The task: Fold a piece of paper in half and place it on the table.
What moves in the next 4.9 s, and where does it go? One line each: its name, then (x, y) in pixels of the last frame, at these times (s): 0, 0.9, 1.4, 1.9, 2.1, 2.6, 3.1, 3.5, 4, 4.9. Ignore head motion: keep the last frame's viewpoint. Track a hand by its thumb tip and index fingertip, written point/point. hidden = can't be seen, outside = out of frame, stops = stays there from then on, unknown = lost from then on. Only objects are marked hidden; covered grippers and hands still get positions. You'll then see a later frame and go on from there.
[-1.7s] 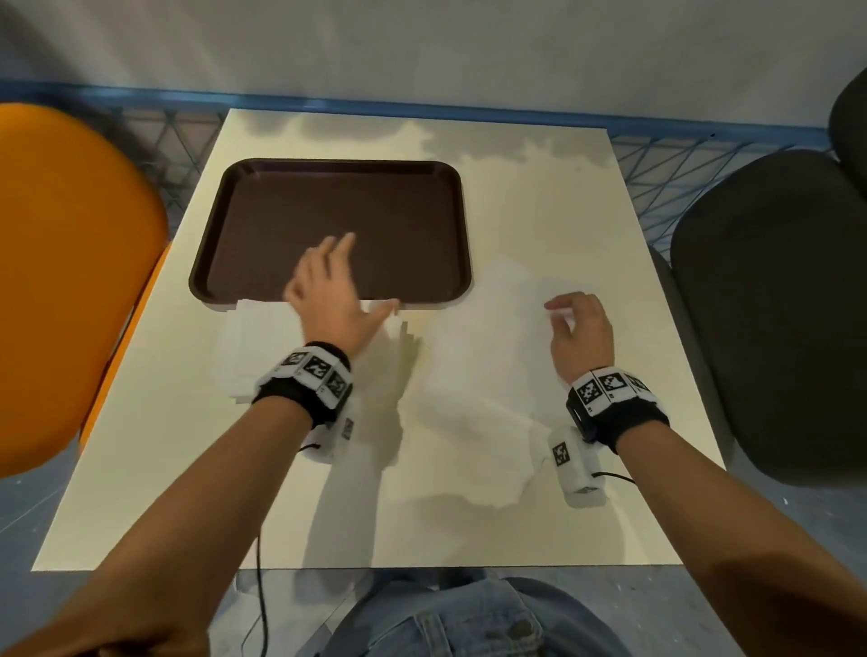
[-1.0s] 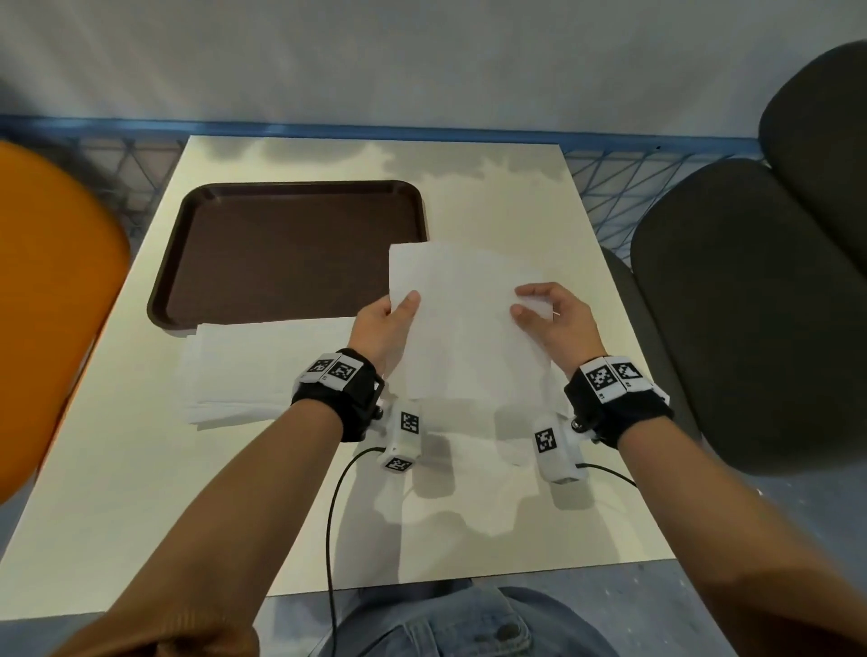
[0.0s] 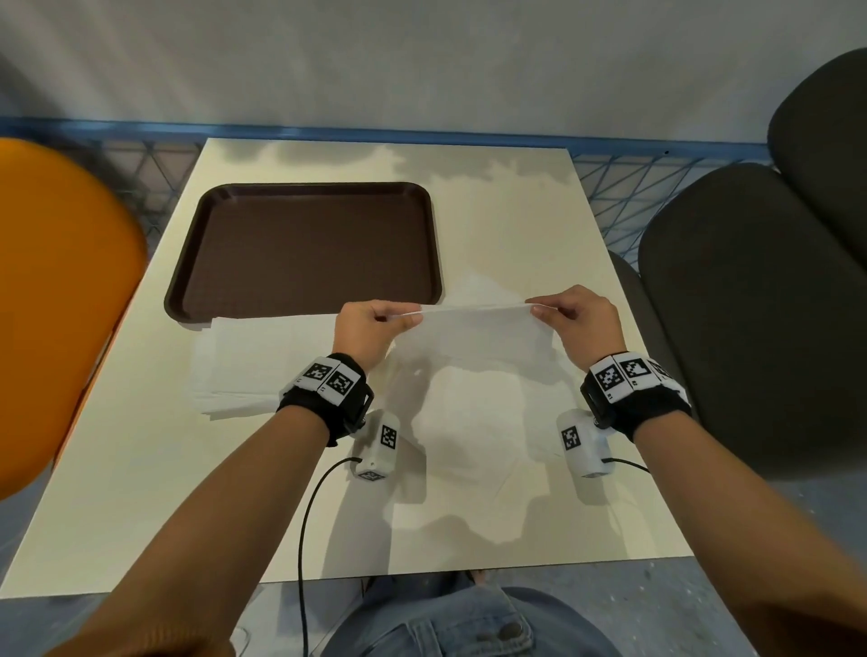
white paper sheet: (477, 339) (462, 389) (441, 372) (303, 356) (302, 357) (282, 356) stops
white paper sheet: hidden hidden hidden hidden (454, 358) (458, 367) (473, 369) (451, 300) (475, 313) (478, 337)
left hand: (420, 313)/(418, 300) (463, 408)/(452, 367) (444, 344)/(426, 340) (264, 335)/(239, 323) (253, 345)/(222, 331) (377, 325)/(354, 287) (411, 320)/(404, 345) (431, 314)/(419, 298) (425, 301)/(429, 307) (433, 314)/(425, 324)
right hand: (533, 306)/(528, 298) (468, 402)/(466, 364) (451, 343)/(453, 342) (443, 331)/(435, 302) (448, 333)/(425, 309) (447, 338)/(417, 319) (429, 349)/(407, 308) (437, 218)/(454, 223) (500, 274)/(523, 267) (530, 294)/(534, 302)

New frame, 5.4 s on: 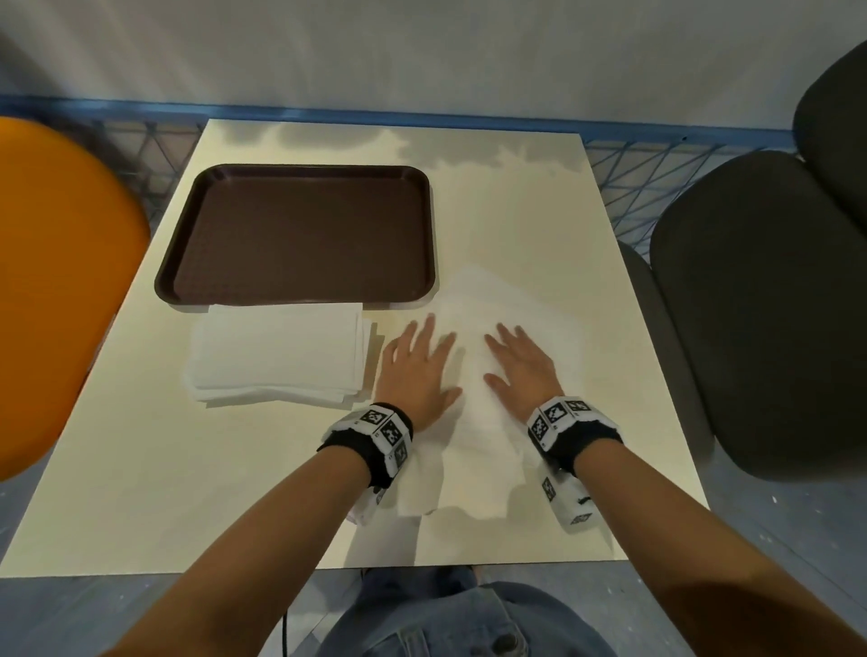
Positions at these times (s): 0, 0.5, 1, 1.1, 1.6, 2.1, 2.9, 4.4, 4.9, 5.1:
white paper sheet: (470, 377) (457, 379) (364, 325) (319, 336) (303, 347) (279, 345) stops
white paper sheet: hidden hidden hidden hidden (465, 364) (478, 368) (449, 271) (489, 333) (464, 371) (456, 379)
left hand: (460, 382)/(447, 327) (440, 370)/(429, 355) (325, 300)/(320, 308) (274, 303)/(266, 322) (252, 332)/(225, 330) (429, 345)/(403, 321) (414, 315)/(414, 317) (431, 300)/(425, 305) (465, 391)/(461, 341) (452, 391)/(440, 356)
right hand: (487, 372)/(488, 330) (466, 372)/(473, 353) (450, 324)/(438, 305) (449, 332)/(427, 316) (428, 341)/(429, 337) (425, 326)/(427, 330) (485, 213)/(488, 217) (547, 280)/(542, 283) (470, 374)/(466, 331) (465, 382)/(463, 345)

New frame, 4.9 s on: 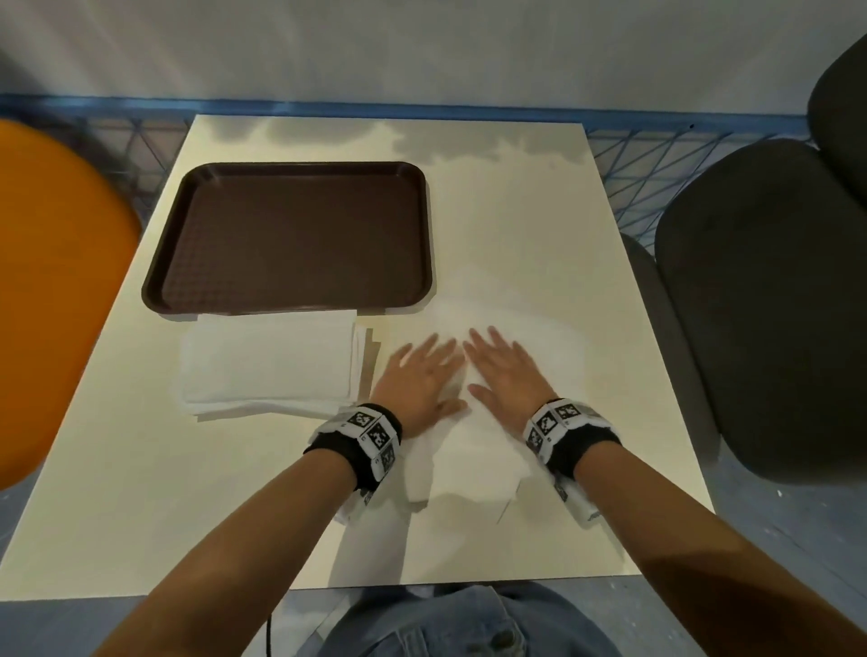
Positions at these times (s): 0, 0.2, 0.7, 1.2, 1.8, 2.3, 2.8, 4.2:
white paper sheet: (463, 379) (454, 387) (418, 355) (280, 354) (223, 360) stops
white paper sheet: hidden hidden hidden hidden (363, 359) (376, 336) (386, 343) (456, 381)
left hand: (465, 400)/(460, 347) (451, 401)/(439, 363) (412, 329)/(405, 334) (233, 331)/(232, 345) (379, 315)/(343, 282) (387, 314)/(400, 309) (398, 317)/(414, 306) (404, 341)/(419, 341)
right hand: (470, 382)/(465, 337) (465, 390)/(462, 351) (433, 330)/(438, 327) (401, 346)/(388, 331) (362, 280)/(366, 284) (468, 256)/(478, 274) (443, 278)/(412, 320) (525, 304)/(505, 315)

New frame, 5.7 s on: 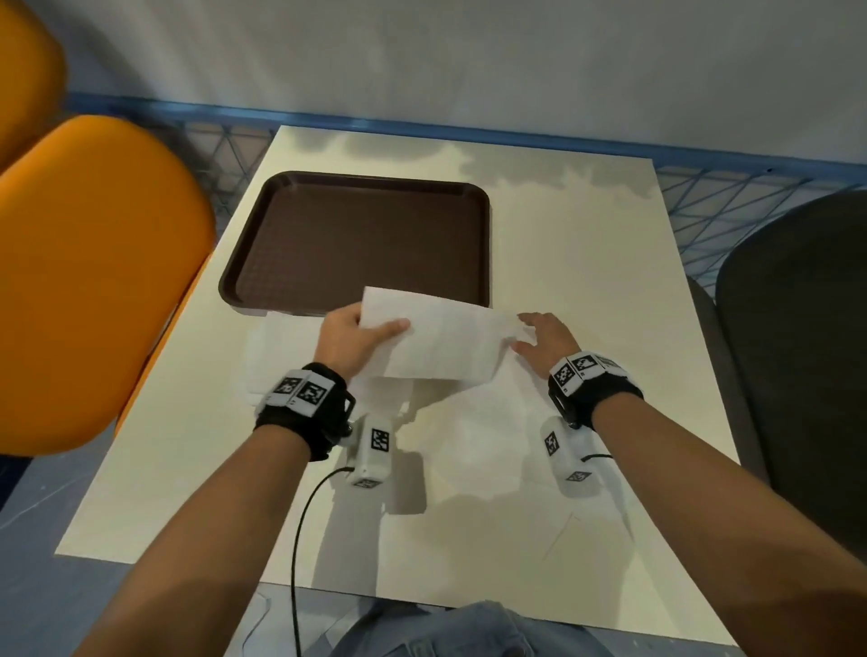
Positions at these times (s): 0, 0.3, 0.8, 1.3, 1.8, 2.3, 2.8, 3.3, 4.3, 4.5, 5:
white paper sheet: (433, 337) (337, 343) (323, 361) (323, 361) (323, 361) (323, 361) (323, 361) (323, 361) (323, 361) (323, 361) hidden
white paper sheet: hidden hidden (501, 392) (532, 397) (495, 340) (499, 342) (533, 404) (520, 427) (481, 359) (404, 327) (345, 353)
left hand: (409, 319)/(400, 314) (298, 317)/(292, 327) (360, 325)/(327, 267) (516, 371)/(491, 341) (464, 297)/(473, 298) (462, 333)/(455, 315) (428, 360)/(470, 364) (454, 376)/(471, 367) (468, 333)/(459, 334) (382, 315)/(369, 303) (314, 347)/(275, 310)
right hand: (511, 340)/(519, 316) (514, 336)/(511, 325) (514, 343)/(517, 326) (505, 323)/(506, 327) (549, 279)/(539, 319) (546, 343)/(551, 316) (587, 363)/(566, 353) (559, 407)/(557, 387) (496, 333)/(509, 329) (501, 341)/(506, 321) (508, 351)/(509, 334)

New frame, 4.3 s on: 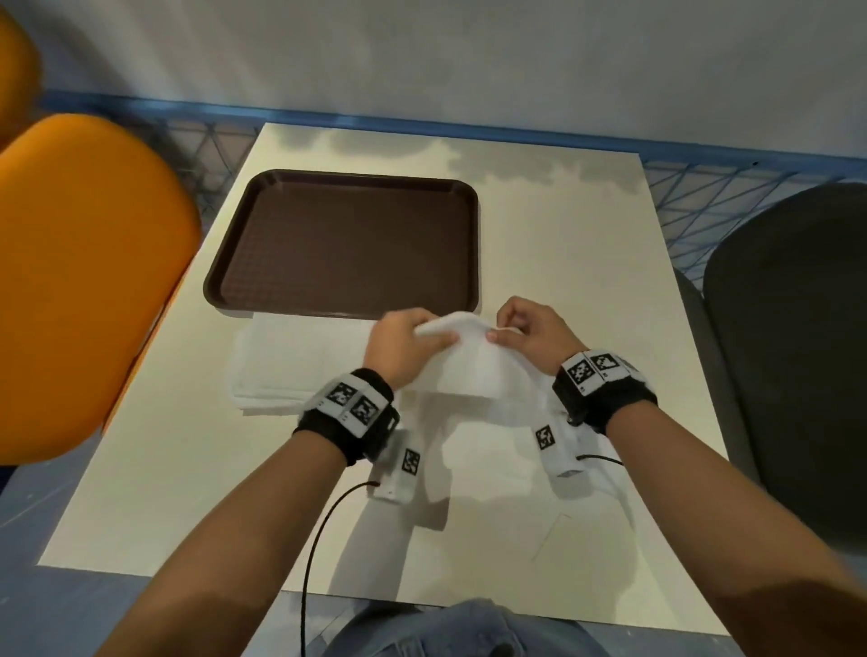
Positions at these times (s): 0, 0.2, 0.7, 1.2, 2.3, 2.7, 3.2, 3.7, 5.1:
white paper sheet: (467, 359) (389, 329) (333, 355) (307, 361) stops
white paper sheet: hidden hidden (494, 403) (509, 407) (483, 353) (487, 337) (489, 341) (493, 337) (511, 383)
left hand: (456, 332)/(447, 333) (369, 316)/(356, 303) (302, 348)/(261, 311) (486, 383)/(471, 374) (434, 304)/(433, 293) (441, 300)/(435, 291) (447, 301)/(450, 303) (436, 295)/(444, 309) (462, 361)/(472, 360)
right hand: (484, 331)/(497, 327) (491, 339)/(495, 319) (498, 349)/(499, 332) (497, 352)/(501, 342) (517, 298)/(500, 324) (523, 327)/(538, 309) (541, 284)/(543, 302) (545, 317)/(544, 302) (554, 341)/(559, 338)

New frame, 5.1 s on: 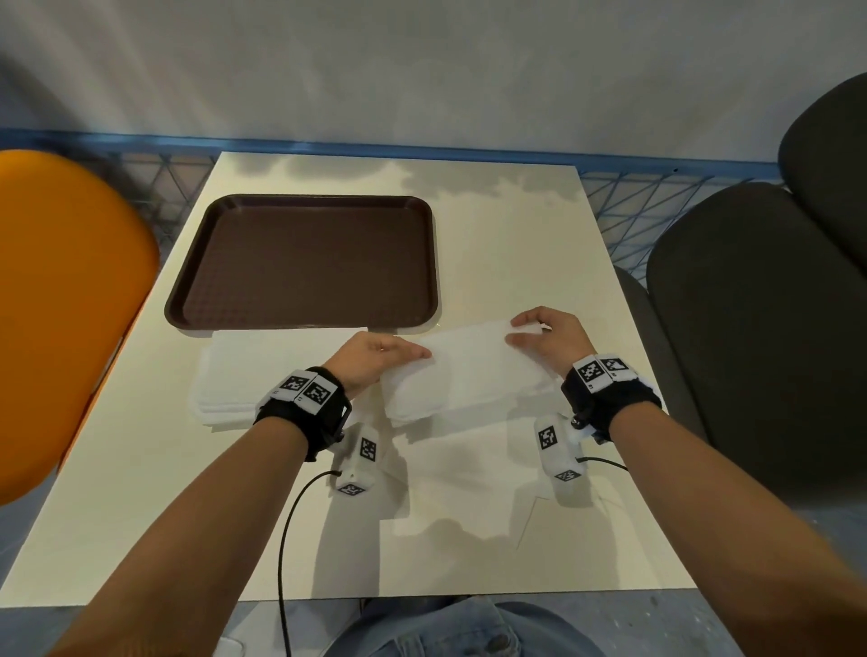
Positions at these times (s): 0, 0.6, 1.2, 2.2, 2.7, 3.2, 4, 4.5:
white paper sheet: (467, 370) (462, 404) (447, 362) (277, 368) stops
white paper sheet: hidden hidden hidden (456, 398) (452, 358) (452, 350) (476, 421) (458, 423)
left hand: (423, 355)/(432, 354) (465, 421)/(454, 376) (440, 344)/(427, 338) (395, 334)/(365, 283) (421, 327)/(420, 329) (404, 359)/(404, 344) (416, 389)/(426, 373) (439, 423)/(424, 376)
right hand: (506, 332)/(510, 328) (468, 410)/(465, 372) (454, 349)/(465, 347) (452, 360)/(457, 362) (502, 298)/(516, 309) (498, 339)/(495, 329) (511, 397)/(503, 389) (471, 402)/(468, 383)

